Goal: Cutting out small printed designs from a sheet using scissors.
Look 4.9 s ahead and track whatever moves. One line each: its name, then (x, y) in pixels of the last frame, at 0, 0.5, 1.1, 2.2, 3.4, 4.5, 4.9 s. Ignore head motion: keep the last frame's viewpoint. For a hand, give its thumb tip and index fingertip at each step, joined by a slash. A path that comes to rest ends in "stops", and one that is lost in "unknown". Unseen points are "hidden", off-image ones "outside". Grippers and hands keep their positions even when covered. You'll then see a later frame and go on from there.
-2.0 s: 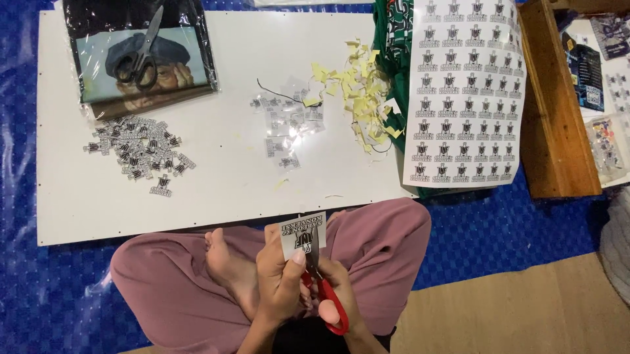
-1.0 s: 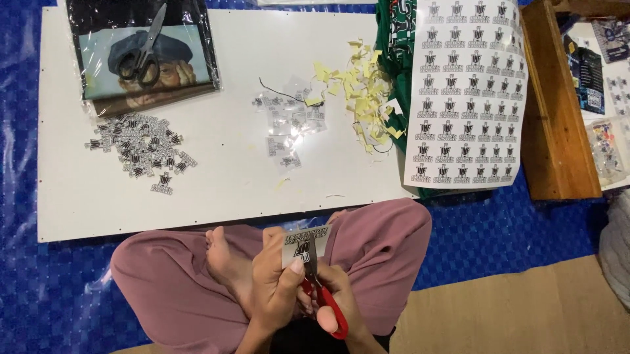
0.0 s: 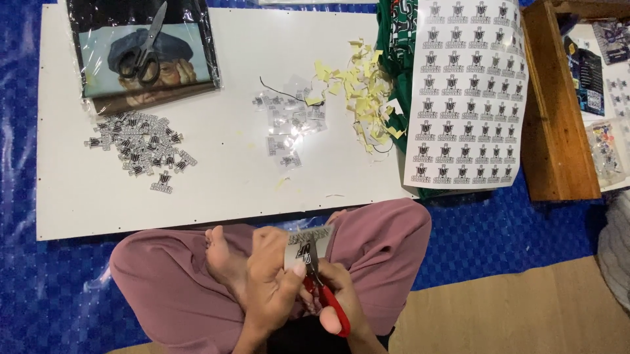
red-handled scissors: (319, 284) (329, 285) (328, 287) (325, 292) (359, 240) (313, 275) (314, 279)
small printed logo sticker: (306, 248) (300, 264) (304, 270) (304, 272) (299, 242) (283, 242) (283, 247)
left hand: (303, 268)/(311, 259) (312, 272)/(315, 265) (315, 274)/(318, 268) (314, 278)/(316, 278) (307, 247)/(309, 232) (285, 249)/(293, 240) (287, 256)/(297, 256)
right hand: (330, 323)/(294, 277) (342, 315)/(307, 287) (317, 288)/(307, 290) (336, 330)/(307, 295) (320, 253)/(334, 228) (305, 298)/(294, 276) (301, 296)/(295, 280)

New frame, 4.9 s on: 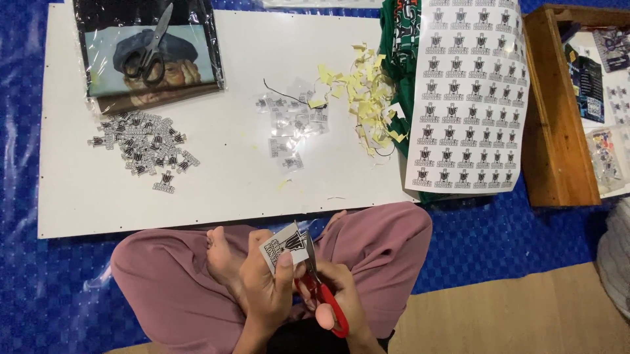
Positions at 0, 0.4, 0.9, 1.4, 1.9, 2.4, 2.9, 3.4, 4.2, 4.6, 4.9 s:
red-handled scissors: (315, 279) (317, 284) (317, 285) (317, 286) (316, 285) (321, 283) (323, 283) (325, 292) (321, 292) stops
small printed logo sticker: (285, 248) (285, 254) (286, 256) (286, 256) (287, 256) (293, 262) (293, 265) (306, 278) (314, 277) stops
left hand: (288, 256)/(298, 257) (291, 260)/(296, 261) (291, 262)/(297, 262) (291, 263)/(297, 266) (292, 262)/(300, 274) (298, 271)/(306, 264) (297, 275)/(297, 256) (306, 279)/(300, 289) (298, 269)/(302, 269) (302, 265)/(299, 274) (304, 270)/(301, 280)
right hand: (302, 296)/(296, 281) (312, 307)/(300, 288) (314, 310)/(299, 291) (320, 318)/(301, 293) (317, 313)/(300, 293) (340, 324)/(301, 286) (342, 322)/(308, 292) (342, 325)/(311, 301) (327, 313)/(309, 294) (332, 318)/(306, 290) (333, 322)/(309, 296)

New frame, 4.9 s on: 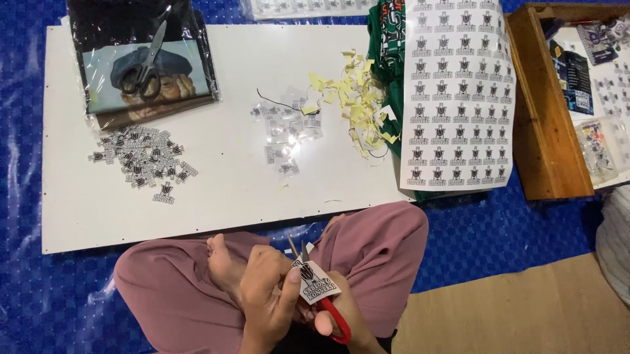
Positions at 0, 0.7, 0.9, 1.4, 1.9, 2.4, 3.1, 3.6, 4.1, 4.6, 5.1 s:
red-handled scissors: (317, 297) (320, 300) (319, 301) (320, 306) (320, 306) (319, 309) (319, 311) (318, 313) (320, 316) stops
small printed logo sticker: (314, 281) (317, 284) (314, 286) (310, 292) (310, 292) (310, 293) (310, 294) (309, 296) (306, 301) (302, 309) (302, 310)
left hand: (299, 273)/(297, 283) (299, 276)/(300, 282) (297, 278)/(294, 288) (297, 282)/(286, 299) (297, 280)/(286, 297) (296, 283)/(286, 299) (296, 285)/(285, 301) (295, 286)/(286, 300) (292, 289)/(284, 302) (290, 298)/(279, 308) (290, 297)/(275, 310)
right hand: (329, 322)/(307, 300) (334, 327)/(310, 307) (334, 328)/(309, 307) (336, 330)/(313, 315) (330, 331)/(313, 318) (335, 337)/(311, 318) (317, 325)/(306, 316) (326, 335)/(307, 317) (329, 346)/(305, 319) (338, 351)/(304, 320) (314, 332)/(304, 323)

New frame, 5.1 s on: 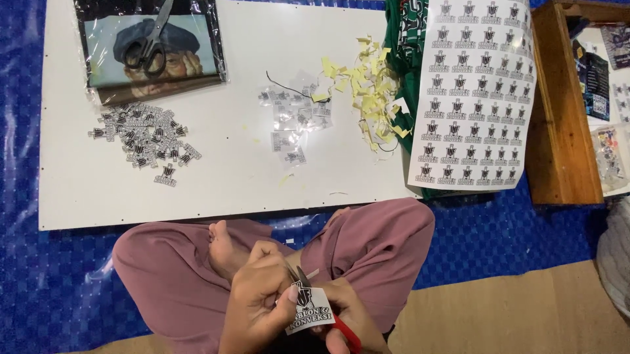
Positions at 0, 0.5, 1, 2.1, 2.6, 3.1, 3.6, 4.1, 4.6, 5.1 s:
red-handled scissors: (330, 315) (329, 314) (333, 290) (337, 291) (367, 261) (371, 231) (356, 227) (360, 229) (324, 283) (326, 281)
small printed logo sticker: (308, 308) (306, 308) (308, 274) (312, 285) (310, 270) (320, 264) (319, 252) (296, 232) (296, 241) (300, 241)
left hand: (296, 294)/(280, 306) (296, 293)/(284, 308) (311, 273)/(309, 283) (316, 285)/(309, 293) (311, 268)/(305, 285) (313, 282)/(314, 279) (312, 263)/(311, 276) (288, 246)/(287, 246) (293, 258)/(293, 256) (298, 255)/(295, 257)
right hand: (321, 332)/(308, 318) (334, 343)/(318, 316) (337, 320)/(309, 283) (357, 335)/(310, 291) (343, 290)/(344, 251) (343, 254)/(345, 223) (328, 245)/(332, 221) (352, 248)/(335, 217) (343, 327)/(303, 278) (344, 324)/(304, 265)

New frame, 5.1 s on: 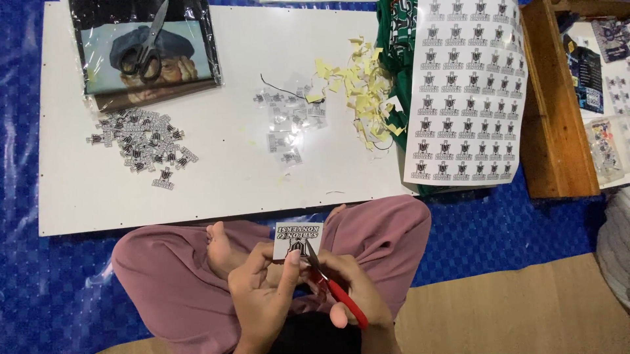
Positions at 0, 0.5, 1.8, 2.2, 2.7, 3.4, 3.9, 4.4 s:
left hand: (296, 256)/(293, 258) (296, 257)/(292, 259) (298, 260)/(294, 262) (298, 264)/(294, 266) (299, 267)/(296, 267) stops
right hand: (341, 322)/(303, 266) (345, 318)/(295, 266) (348, 317)/(298, 273) (347, 318)/(299, 278) (346, 323)/(300, 280) (347, 325)/(304, 284) (346, 325)/(303, 287) (346, 323)/(298, 289)

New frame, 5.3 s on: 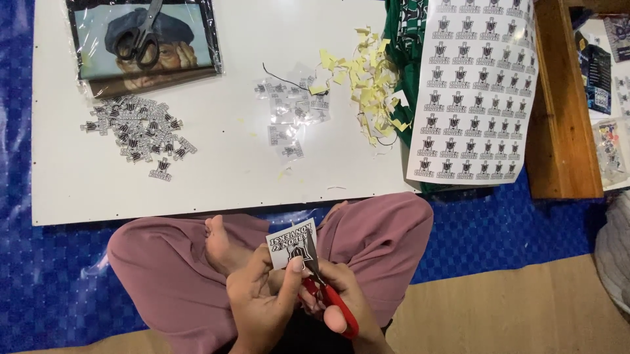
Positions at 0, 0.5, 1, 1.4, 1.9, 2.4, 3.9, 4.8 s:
red-handled scissors: (319, 282) (319, 284) (317, 285) (316, 285) (319, 286) (319, 287) (322, 286) (325, 295)
small printed logo sticker: (292, 246) (291, 247) (289, 248) (290, 248) (294, 251) (292, 253) (297, 257) (297, 276)
left hand: (298, 262)/(294, 258) (297, 262)/(293, 251) (296, 265)/(292, 251) (295, 266)/(292, 252) (300, 268)/(302, 260) (301, 271)/(301, 256) (306, 274)/(308, 262) (294, 274)/(295, 281)
right hand: (338, 316)/(293, 279) (335, 316)/(294, 281) (334, 321)/(292, 283) (328, 319)/(293, 282) (340, 323)/(293, 284) (338, 323)/(292, 286) (342, 318)/(295, 284) (356, 329)/(306, 302)

